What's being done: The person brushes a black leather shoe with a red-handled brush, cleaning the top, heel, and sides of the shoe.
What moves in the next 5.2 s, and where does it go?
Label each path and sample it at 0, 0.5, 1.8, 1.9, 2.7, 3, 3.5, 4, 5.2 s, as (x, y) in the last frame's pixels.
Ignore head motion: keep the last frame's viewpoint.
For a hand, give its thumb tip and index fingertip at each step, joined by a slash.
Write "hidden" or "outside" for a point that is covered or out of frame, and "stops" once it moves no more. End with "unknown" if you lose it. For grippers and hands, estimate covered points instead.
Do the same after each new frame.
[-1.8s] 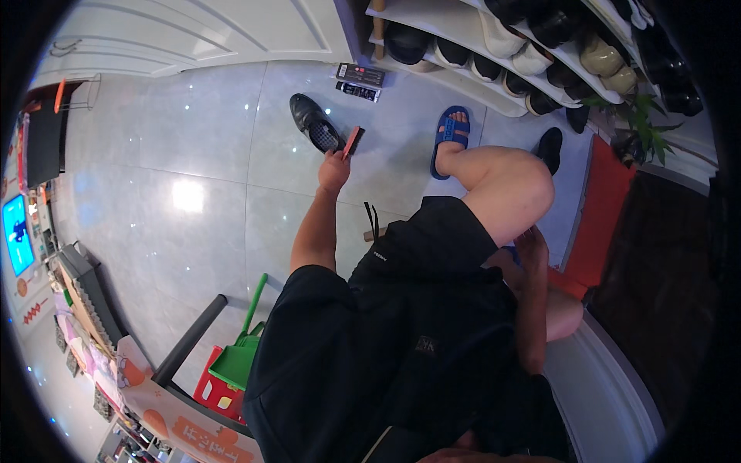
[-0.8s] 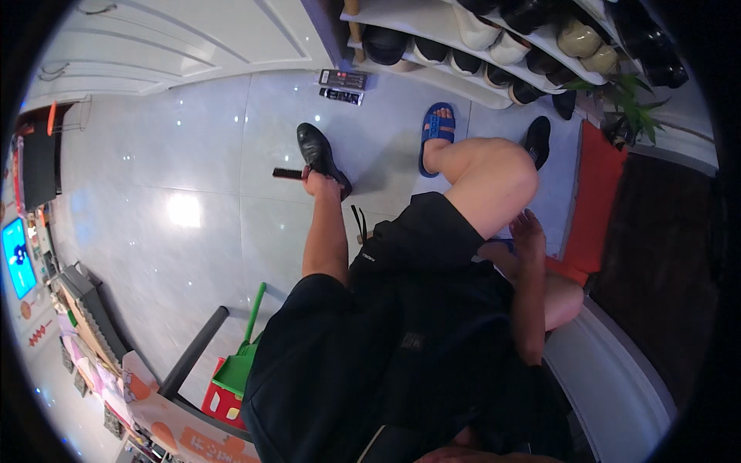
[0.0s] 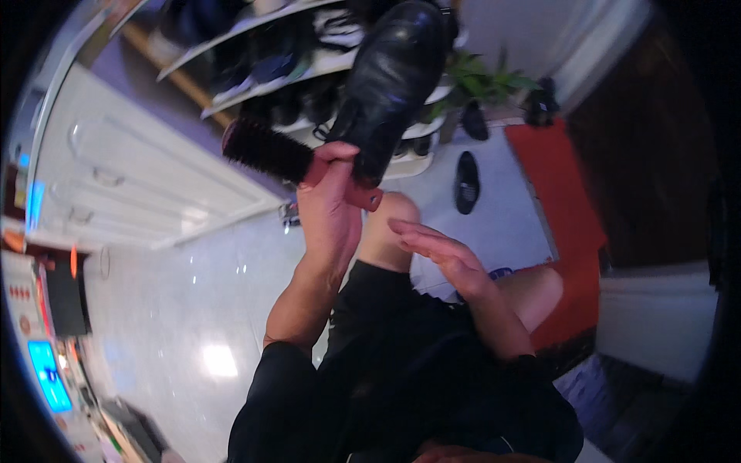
red-handled shoe brush: (299, 164) (520, 150) (546, 246) (548, 240) (549, 203) (549, 201) (488, 148) (534, 182) (504, 151)
black leather lace-up shoe: (388, 87) (581, 144) (615, 163) (602, 162) (540, 154) (535, 159) (548, 165) (528, 168) (554, 168)
left hand: (344, 155)/(349, 149) (544, 163)/(549, 163) (548, 219)/(545, 218) (542, 204)/(541, 203) (530, 181)/(535, 182) (535, 191)/(542, 192) (500, 167)/(480, 175) (518, 191)/(528, 191) (509, 173)/(489, 179)
right hand: (452, 260)/(404, 237) (556, 237)/(531, 203) (633, 211)/(621, 166) (618, 203)/(606, 162) (515, 204)/(518, 190) (510, 211)/(515, 193) (541, 209)/(545, 175) (512, 215)/(515, 199) (564, 209)/(555, 164)

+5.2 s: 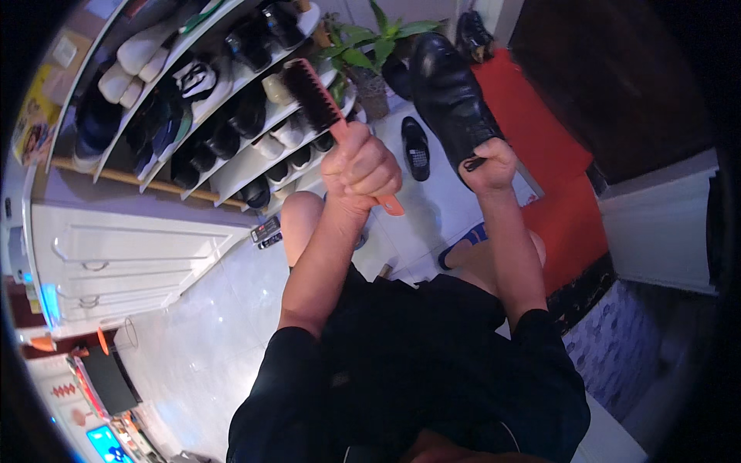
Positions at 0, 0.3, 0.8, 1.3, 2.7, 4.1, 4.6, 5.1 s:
red-handled shoe brush: (338, 125) (340, 130) (370, 179) (326, 154) (439, 158) (397, 188) (349, 119) (388, 101)
black leather lace-up shoe: (455, 106) (456, 108) (458, 103) (519, 101) (568, 144) (511, 110) (479, 121) (466, 129)
black slip-on shoe with checked insole: (415, 147) (415, 147) (415, 147) (415, 147) (438, 117) hidden (482, 65) (482, 65)
left hand: (351, 146)/(336, 161) (353, 151)/(346, 158) (361, 183)/(381, 192) (321, 162)/(341, 159) (425, 153)/(429, 153) (386, 189)/(397, 201) (345, 135)/(347, 102) (378, 132)/(382, 99)
right hand: (486, 149)/(457, 101) (492, 149)/(462, 103) (466, 157)/(454, 112) (572, 124)/(535, 87) (607, 166)/(590, 143) (541, 131)/(518, 108) (532, 162)/(495, 119) (520, 161)/(479, 121)

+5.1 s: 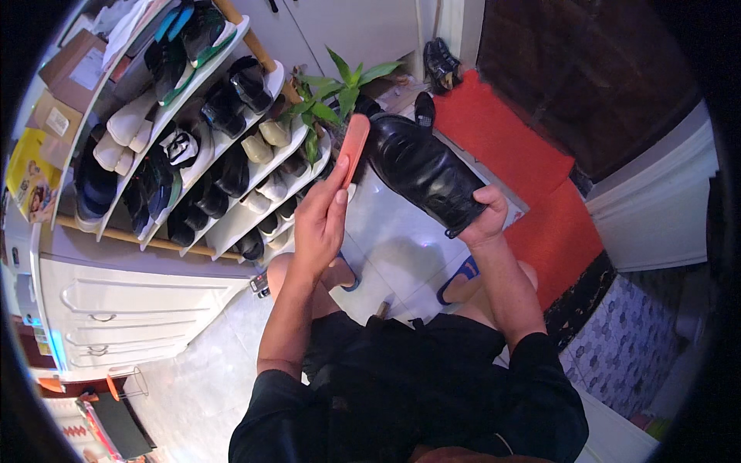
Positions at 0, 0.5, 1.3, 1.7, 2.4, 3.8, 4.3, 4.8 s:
red-handled shoe brush: (347, 160) (335, 159) (327, 165) (327, 181) (362, 180) (374, 173) (393, 200) (365, 139)
black leather lace-up shoe: (426, 171) (432, 173) (428, 174) (429, 172) (452, 197) (435, 173) (441, 172) (426, 174)
left hand: (343, 189)/(342, 159) (328, 186)/(330, 161) (322, 192)/(321, 161) (314, 193)/(331, 177) (349, 204)/(352, 186) (366, 199)/(372, 175) (379, 204)/(388, 184) (357, 173)/(359, 147)
right hand: (481, 193)/(438, 161) (476, 192)/(441, 168) (473, 192)/(437, 164) (474, 193)/(439, 167) (425, 229)/(422, 206) (481, 175)/(449, 164) (483, 178)/(451, 165) (477, 182)/(435, 159)

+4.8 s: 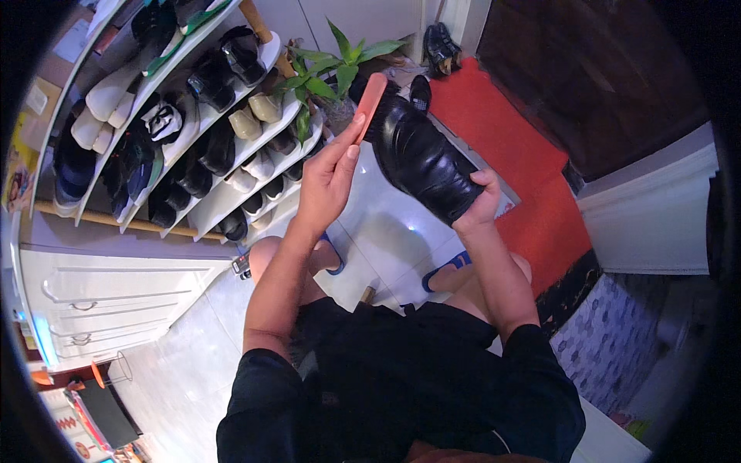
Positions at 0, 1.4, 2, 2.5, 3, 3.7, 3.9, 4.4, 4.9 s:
red-handled shoe brush: (364, 119) (353, 138) (365, 162) (394, 194) (393, 122) (351, 153) (370, 154) (378, 183) (398, 183)
black leather lace-up shoe: (426, 160) (419, 179) (436, 162) (459, 156) (440, 158) (421, 156) (422, 157) (431, 154) (439, 159)
left hand: (353, 155)/(357, 127) (328, 159)/(343, 139) (356, 194)/(359, 163) (381, 219)/(395, 197) (375, 154)/(385, 123) (345, 179)/(349, 152) (356, 184)/(365, 157) (370, 201)/(378, 177) (386, 201)/(396, 180)
right hand: (479, 173)/(437, 145) (458, 197)/(426, 170) (490, 177)/(446, 144) (500, 165)/(458, 136) (485, 166)/(444, 141) (466, 165)/(430, 147) (465, 166)/(433, 148) (478, 162)/(443, 143) (482, 162)/(461, 151)

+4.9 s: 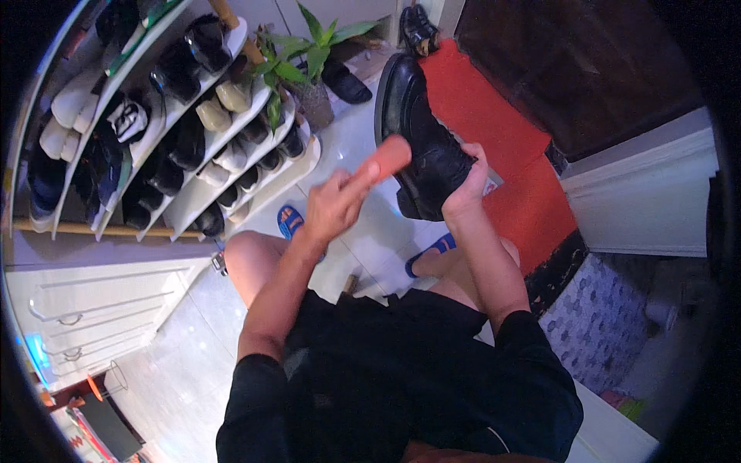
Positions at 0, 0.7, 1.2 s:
red-handled shoe brush: (375, 168) (383, 158) (394, 140)
left hand: (363, 187)/(373, 164) (371, 170)/(390, 152) (375, 168)/(399, 152)

